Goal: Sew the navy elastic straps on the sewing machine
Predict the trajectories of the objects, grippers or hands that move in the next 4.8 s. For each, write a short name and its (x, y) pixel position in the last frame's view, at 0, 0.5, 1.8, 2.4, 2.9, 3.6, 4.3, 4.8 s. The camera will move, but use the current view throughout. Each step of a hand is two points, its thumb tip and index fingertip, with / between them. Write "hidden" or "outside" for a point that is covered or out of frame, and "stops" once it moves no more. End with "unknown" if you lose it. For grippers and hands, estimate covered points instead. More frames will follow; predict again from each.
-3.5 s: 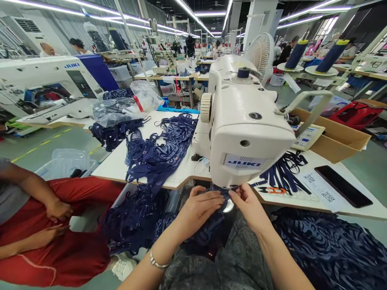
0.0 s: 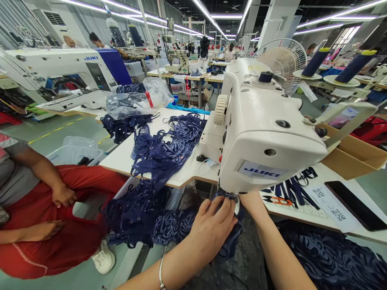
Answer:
navy patterned bra with elastic straps: (230, 232) (232, 232) (232, 230) (263, 254) (240, 226) (229, 226) (235, 222) (236, 223)
left hand: (235, 218)/(236, 203) (236, 213)/(236, 200) (231, 216)/(236, 200) (258, 272)/(252, 236) (242, 237)/(239, 247) (224, 217)/(235, 205) (229, 210)/(235, 199) (230, 211)/(235, 199)
right hand: (231, 182)/(229, 174) (233, 181)/(227, 178) (240, 217)/(241, 223) (265, 229)/(263, 237) (250, 219)/(246, 232) (234, 200)/(233, 199) (240, 189)/(241, 192) (240, 189)/(240, 192)

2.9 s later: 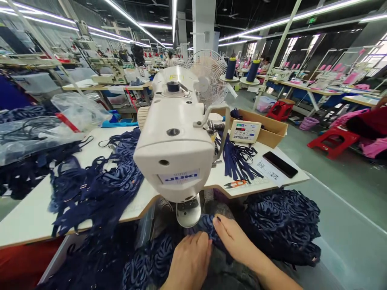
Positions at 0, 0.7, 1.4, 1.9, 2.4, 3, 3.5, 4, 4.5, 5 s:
navy patterned bra with elastic straps: (206, 230) (192, 238) (200, 229) (202, 229) (207, 219) (213, 215) (200, 231) (192, 219) (186, 217) (179, 216)
left hand: (208, 240)/(208, 252) (185, 231)/(193, 213) (191, 221)/(194, 206) (192, 221)/(194, 206) (191, 222)/(192, 206) (220, 240)/(197, 208) (187, 249)/(187, 219) (183, 246)/(194, 224) (187, 232)/(196, 220) (182, 232)/(192, 214)
right hand: (213, 217)/(214, 231) (193, 207)/(194, 206) (199, 193)/(202, 195) (199, 192)/(200, 195) (214, 203)/(215, 202) (232, 201)/(234, 203) unknown

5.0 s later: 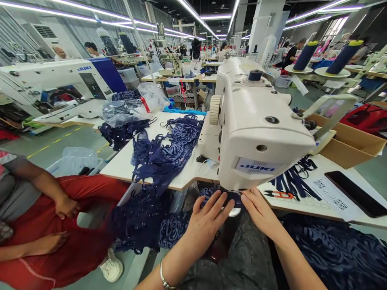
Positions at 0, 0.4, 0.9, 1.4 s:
right hand: (242, 196)/(232, 188) (241, 192)/(234, 195) (240, 193)/(237, 199) (240, 192)/(240, 201)

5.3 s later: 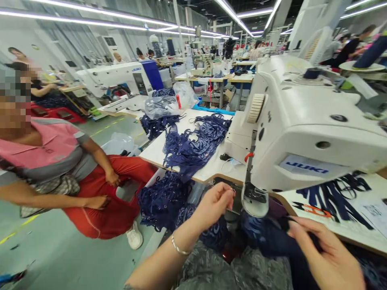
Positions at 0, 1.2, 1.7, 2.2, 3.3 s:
navy patterned bra with elastic straps: (272, 238) (251, 264) (255, 252) (253, 258) (250, 263)
left hand: (234, 190)/(233, 196) (247, 254)/(246, 252) (242, 251)/(247, 249) (241, 259)/(244, 258) (242, 262)/(246, 262)
right hand: (292, 227)/(293, 223) (256, 251)/(250, 236) (261, 246)/(259, 233) (260, 263)/(251, 255) (258, 265)/(253, 262)

